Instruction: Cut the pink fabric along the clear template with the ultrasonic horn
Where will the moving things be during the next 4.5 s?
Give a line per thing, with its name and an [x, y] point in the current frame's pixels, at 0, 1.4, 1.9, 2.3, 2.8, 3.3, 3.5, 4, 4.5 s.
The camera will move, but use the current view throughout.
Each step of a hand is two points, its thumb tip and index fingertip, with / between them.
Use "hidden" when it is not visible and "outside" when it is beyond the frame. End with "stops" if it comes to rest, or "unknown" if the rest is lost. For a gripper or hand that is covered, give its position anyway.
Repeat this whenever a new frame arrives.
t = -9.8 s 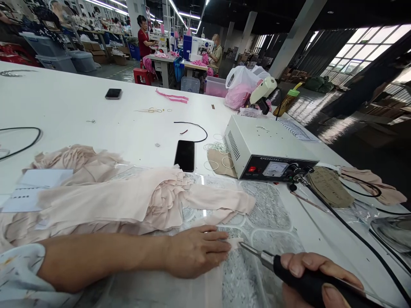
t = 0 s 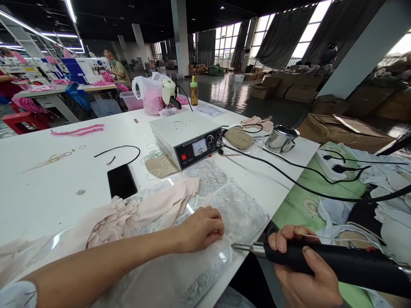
black-handled ultrasonic horn: [328, 262] [312, 261] [309, 258] [305, 256] [295, 254] [301, 256] [301, 255] [302, 255] [297, 254]
left hand: [219, 235]/[219, 238] [221, 243]/[223, 245] stops
right hand: [305, 247]/[299, 238] [304, 250]/[295, 242] [302, 248]/[294, 243] [304, 250]/[297, 243] [302, 251]/[293, 245] [297, 248]/[291, 241] [298, 248]/[292, 242] [298, 247]/[291, 242] [291, 246]/[287, 247]

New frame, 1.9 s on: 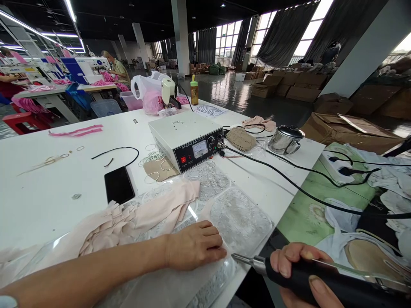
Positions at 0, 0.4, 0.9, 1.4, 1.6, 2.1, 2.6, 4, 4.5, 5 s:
black-handled ultrasonic horn: [324, 281] [320, 279] [308, 277] [315, 278] [316, 278] [316, 278] [311, 277] stops
single pale pink fabric piece: [183, 279] [183, 283] [181, 286] [181, 284] [180, 283] [180, 284] stops
right hand: [316, 269]/[306, 261] [319, 272]/[309, 261] [317, 274]/[305, 265] [310, 270]/[302, 259] [312, 269]/[304, 261] [311, 269]/[303, 260] [304, 268]/[299, 267] [303, 264]/[299, 265] [302, 264]/[294, 263] [304, 266]/[298, 265]

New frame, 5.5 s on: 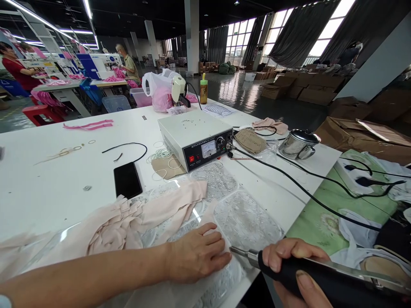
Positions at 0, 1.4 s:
black-handled ultrasonic horn: [318, 277] [323, 285]

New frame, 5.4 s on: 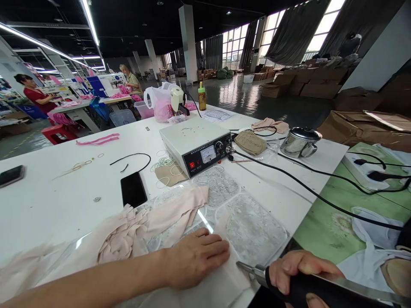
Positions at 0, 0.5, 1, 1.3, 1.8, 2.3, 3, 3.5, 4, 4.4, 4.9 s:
black-handled ultrasonic horn: hidden [315, 282] [309, 276] [307, 276] [317, 268] [306, 238] [287, 224] [289, 227] stops
left hand: [218, 264]/[229, 257] [222, 267]/[229, 261] [221, 268]/[230, 261] [221, 269]/[230, 261] [220, 276]/[227, 271] [218, 259]/[224, 255] [218, 262]/[224, 252] stops

